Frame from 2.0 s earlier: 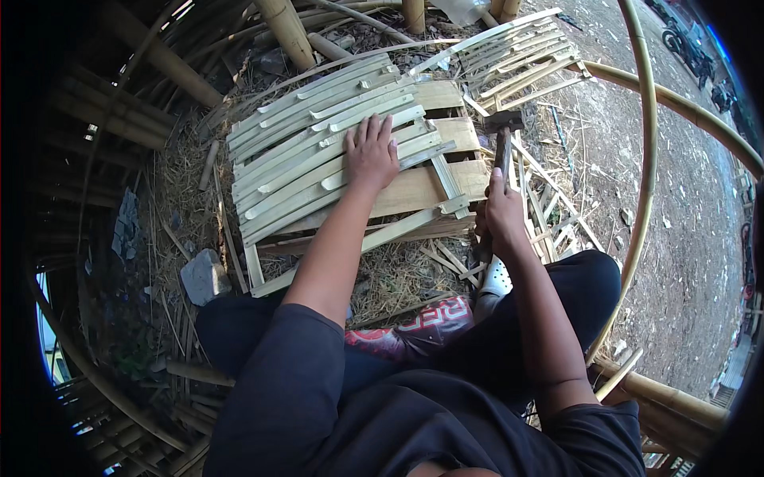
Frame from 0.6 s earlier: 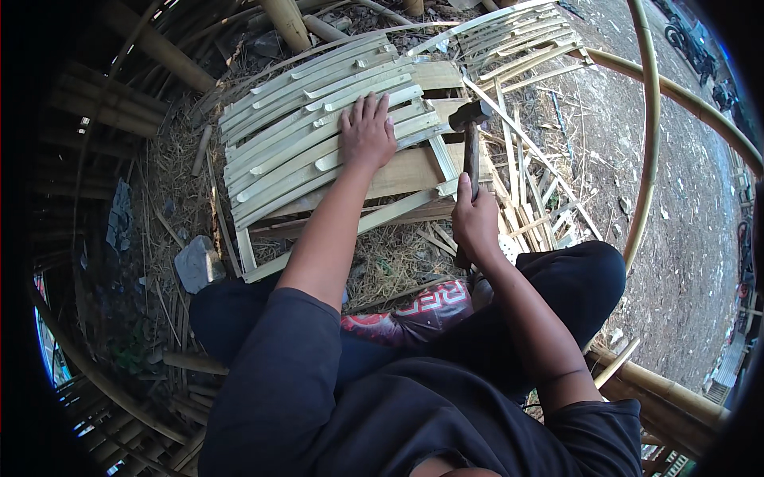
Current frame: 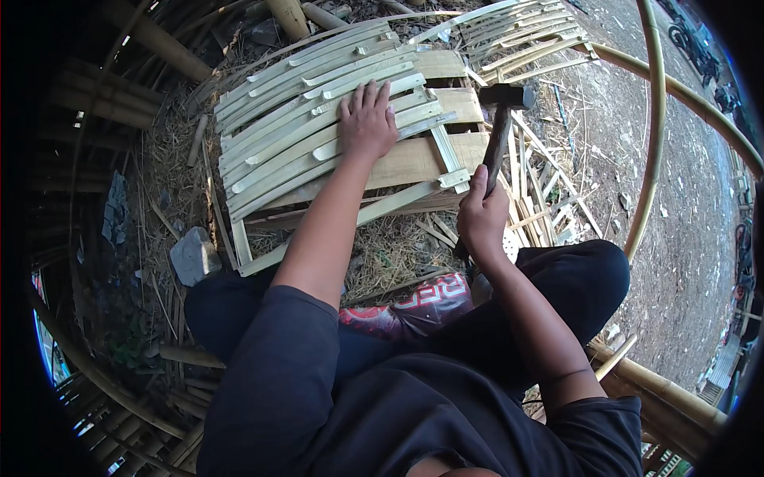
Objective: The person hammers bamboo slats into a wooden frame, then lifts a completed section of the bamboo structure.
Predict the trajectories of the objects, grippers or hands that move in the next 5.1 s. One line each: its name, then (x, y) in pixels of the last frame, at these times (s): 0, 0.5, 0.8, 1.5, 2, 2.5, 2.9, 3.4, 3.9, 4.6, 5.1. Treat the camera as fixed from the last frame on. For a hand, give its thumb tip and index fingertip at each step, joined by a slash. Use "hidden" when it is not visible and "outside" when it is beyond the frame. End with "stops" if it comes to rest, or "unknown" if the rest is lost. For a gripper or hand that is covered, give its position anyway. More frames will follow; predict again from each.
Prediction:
wooden-handled hammer: (497, 140) (465, 147) (464, 149) (452, 150) (467, 162) (483, 155) (457, 149) (467, 137) (453, 158) (464, 155) (450, 162)
right hand: (474, 169)/(471, 194) (458, 165)/(457, 198) (460, 163)/(450, 194) (442, 155)/(427, 181) (453, 169)/(431, 188) (476, 158)/(453, 176) (447, 155)/(437, 181) (459, 145)/(440, 170) (452, 162)/(437, 179) (472, 151)/(463, 162) (451, 161)/(439, 170)

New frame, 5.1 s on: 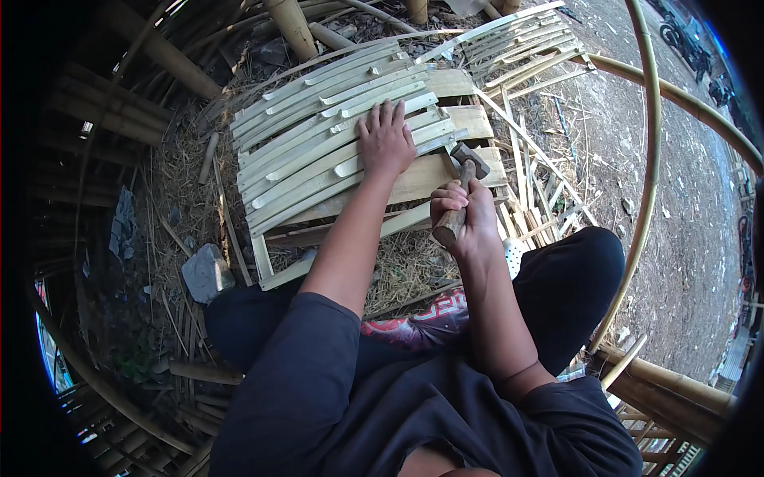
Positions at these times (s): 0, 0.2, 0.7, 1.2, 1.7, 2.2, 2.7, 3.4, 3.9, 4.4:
wooden-handled hammer: (467, 178) (466, 170) (467, 166) (465, 166) (464, 165) (462, 164) (493, 157) (532, 120) (498, 130) (488, 150)
right hand: (467, 176)/(457, 185) (467, 168)/(464, 183) (467, 166)/(468, 180) (463, 167)/(456, 174) (463, 165)/(449, 174) (460, 165)/(442, 174) (501, 164)/(486, 185) (547, 92)/(575, 105) (513, 141)/(533, 132) (502, 153)/(524, 141)

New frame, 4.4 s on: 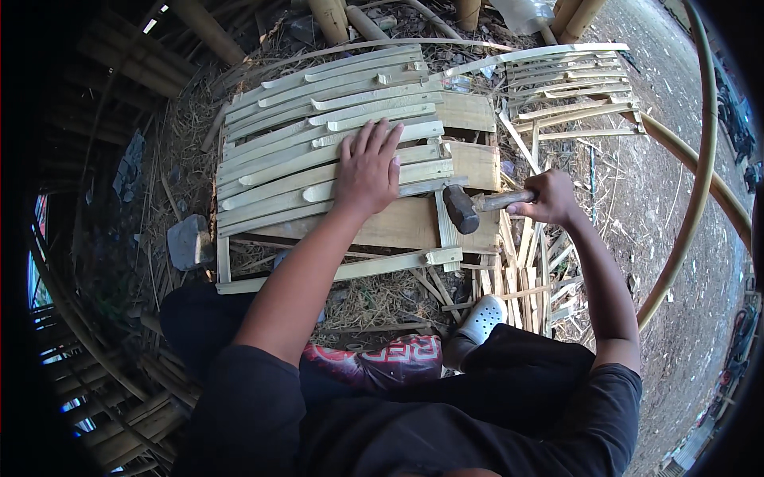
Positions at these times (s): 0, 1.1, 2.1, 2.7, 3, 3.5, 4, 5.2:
wooden-handled hammer: (492, 203) (502, 198) (490, 222) (477, 215) (473, 219) (498, 215) (487, 212) (480, 227)
right hand: (505, 213)/(538, 202) (513, 209)/(538, 198) (479, 245)/(470, 271) (461, 236)/(453, 265) (459, 236)/(449, 264) (476, 237)/(461, 262) (468, 233)/(453, 259) (455, 257)/(458, 272)

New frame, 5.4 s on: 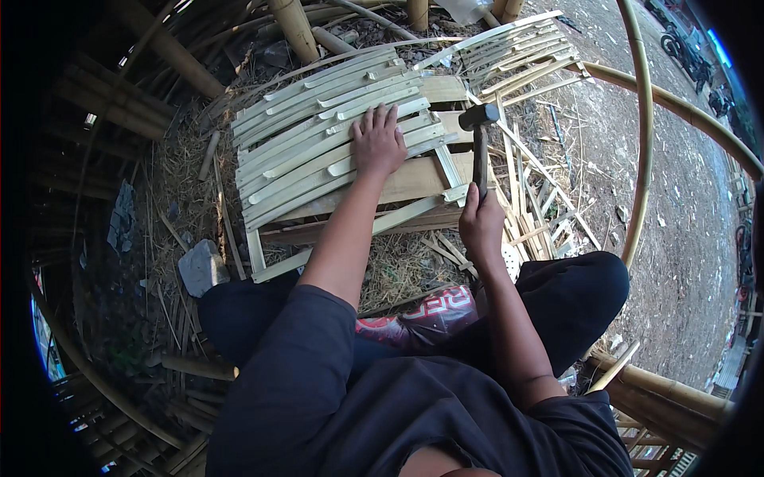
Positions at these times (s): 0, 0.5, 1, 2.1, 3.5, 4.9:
wooden-handled hammer: (480, 156) (464, 175) (465, 171) (510, 139) (487, 153) (494, 98)
right hand: (470, 188)/(473, 203) (461, 204)/(469, 216) (463, 199)/(470, 214) (514, 177)/(526, 190) (494, 158)/(518, 158) (512, 143)/(524, 147)

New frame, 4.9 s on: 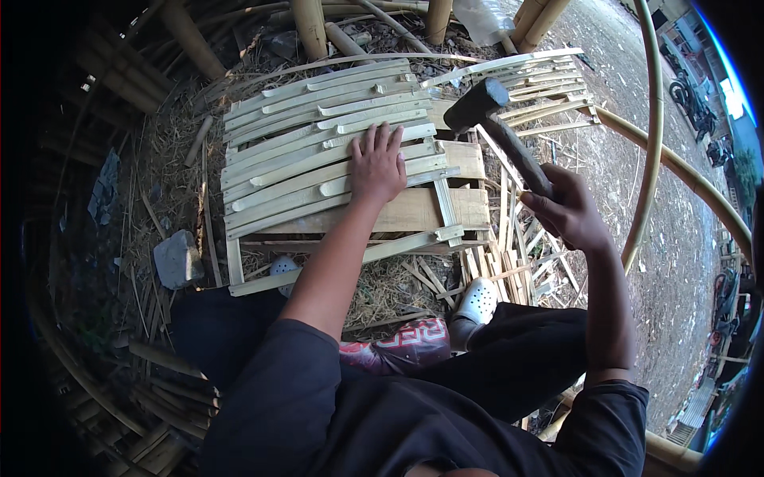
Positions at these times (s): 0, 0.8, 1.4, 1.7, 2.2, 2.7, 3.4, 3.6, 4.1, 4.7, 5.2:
wooden-handled hammer: (511, 145) (464, 199) (478, 203) (482, 196) (460, 200) (460, 200) (464, 201) (495, 198) (460, 203) (458, 206) (462, 200)
right hand: (520, 199)/(531, 202) (457, 219)/(457, 243) (461, 229)/(456, 248) (468, 221)/(463, 241) (452, 223)/(450, 243) (455, 222)/(457, 242) (459, 220)/(453, 243) (470, 218)/(460, 245) (454, 219)/(449, 243) stops

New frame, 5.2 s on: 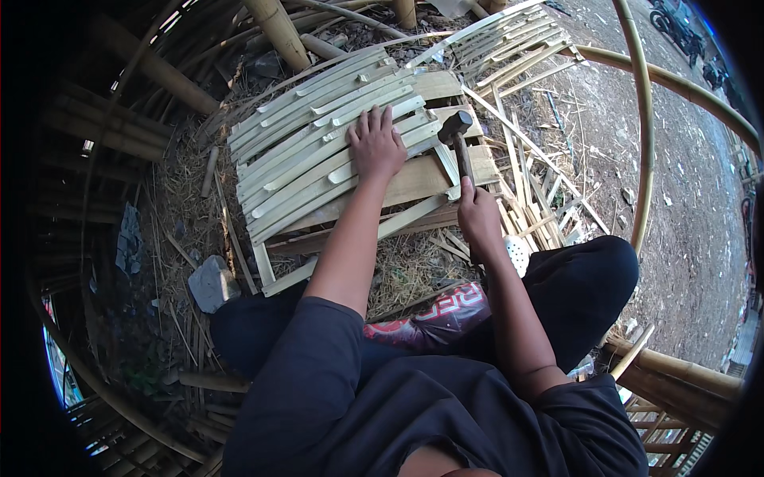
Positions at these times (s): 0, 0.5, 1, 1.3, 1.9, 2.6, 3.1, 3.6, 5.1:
wooden-handled hammer: (463, 160) (504, 150) (462, 163) (460, 167) (493, 136) (470, 151) (468, 173) (470, 168) (465, 148)
right hand: (464, 178)/(467, 205) (487, 170)/(476, 197) (466, 187)/(472, 208) (466, 193)/(479, 208) (515, 150)/(541, 141) (491, 158)/(511, 143) (490, 173)/(510, 150) (493, 171)/(512, 153) (488, 158)/(510, 160)

